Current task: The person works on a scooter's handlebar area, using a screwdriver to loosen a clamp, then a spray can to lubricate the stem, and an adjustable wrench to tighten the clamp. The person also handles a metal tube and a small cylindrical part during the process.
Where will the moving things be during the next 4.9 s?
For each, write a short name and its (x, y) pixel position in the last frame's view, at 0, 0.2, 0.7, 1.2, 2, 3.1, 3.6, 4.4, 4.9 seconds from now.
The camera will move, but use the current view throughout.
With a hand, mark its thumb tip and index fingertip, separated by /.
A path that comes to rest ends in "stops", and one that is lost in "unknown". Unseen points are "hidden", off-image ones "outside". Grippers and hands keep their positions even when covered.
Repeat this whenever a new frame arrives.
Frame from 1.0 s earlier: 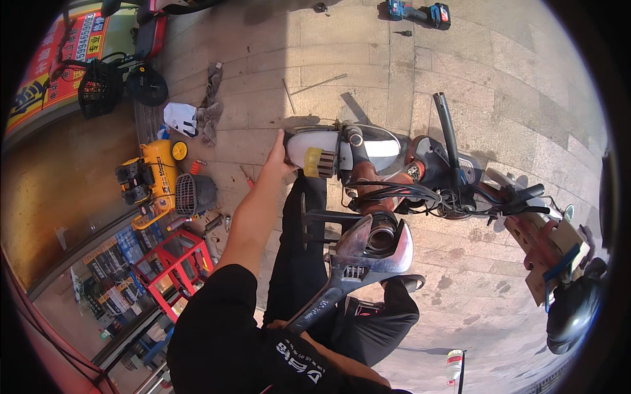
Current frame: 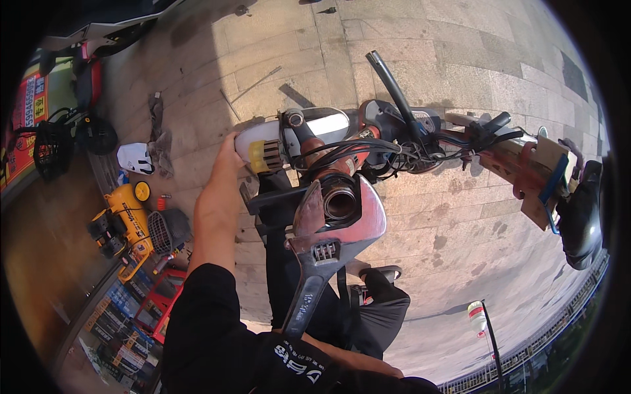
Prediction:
large silver adjustable wrench: hidden hidden hidden hidden (310, 274) (322, 275) (334, 262) (314, 252) (307, 237)
left hand: (239, 131)/(245, 132) (239, 131)/(245, 133) (238, 128)/(246, 128) (235, 132)/(244, 132) (234, 134)/(243, 135) (237, 135)/(244, 136) (242, 132)/(247, 133) (230, 203)/(239, 202) (317, 265)/(308, 259)

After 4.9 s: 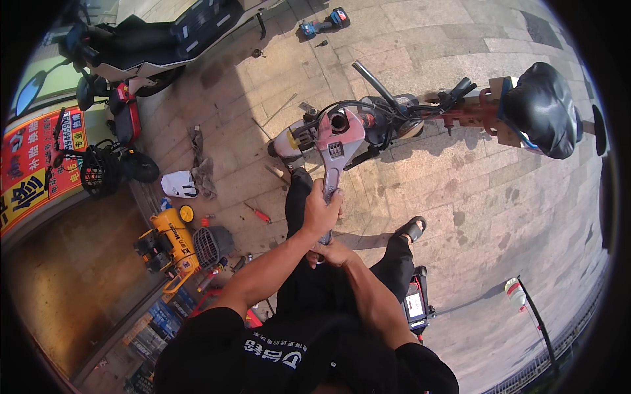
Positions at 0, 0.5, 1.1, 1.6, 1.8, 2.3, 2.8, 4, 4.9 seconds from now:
large silver adjustable wrench: (332, 177) (328, 189) (326, 179) (320, 195) (328, 196) (327, 191) (324, 184) (329, 184) (331, 187)
left hand: (342, 192)/(335, 191) (339, 198)/(334, 196) (331, 175)/(333, 181) (328, 189)/(339, 198) (336, 194)/(343, 208) (337, 188)/(341, 204) (332, 180)/(338, 196) (338, 180)/(344, 195) (339, 185)/(344, 199)
right hand: (308, 247)/(313, 257) (304, 269)/(305, 278) (295, 273)/(279, 275) (331, 263)/(346, 255) (323, 267)/(339, 262) (308, 258)/(324, 256) (300, 256)/(317, 253) (310, 257)/(315, 252) (311, 262)/(316, 256)

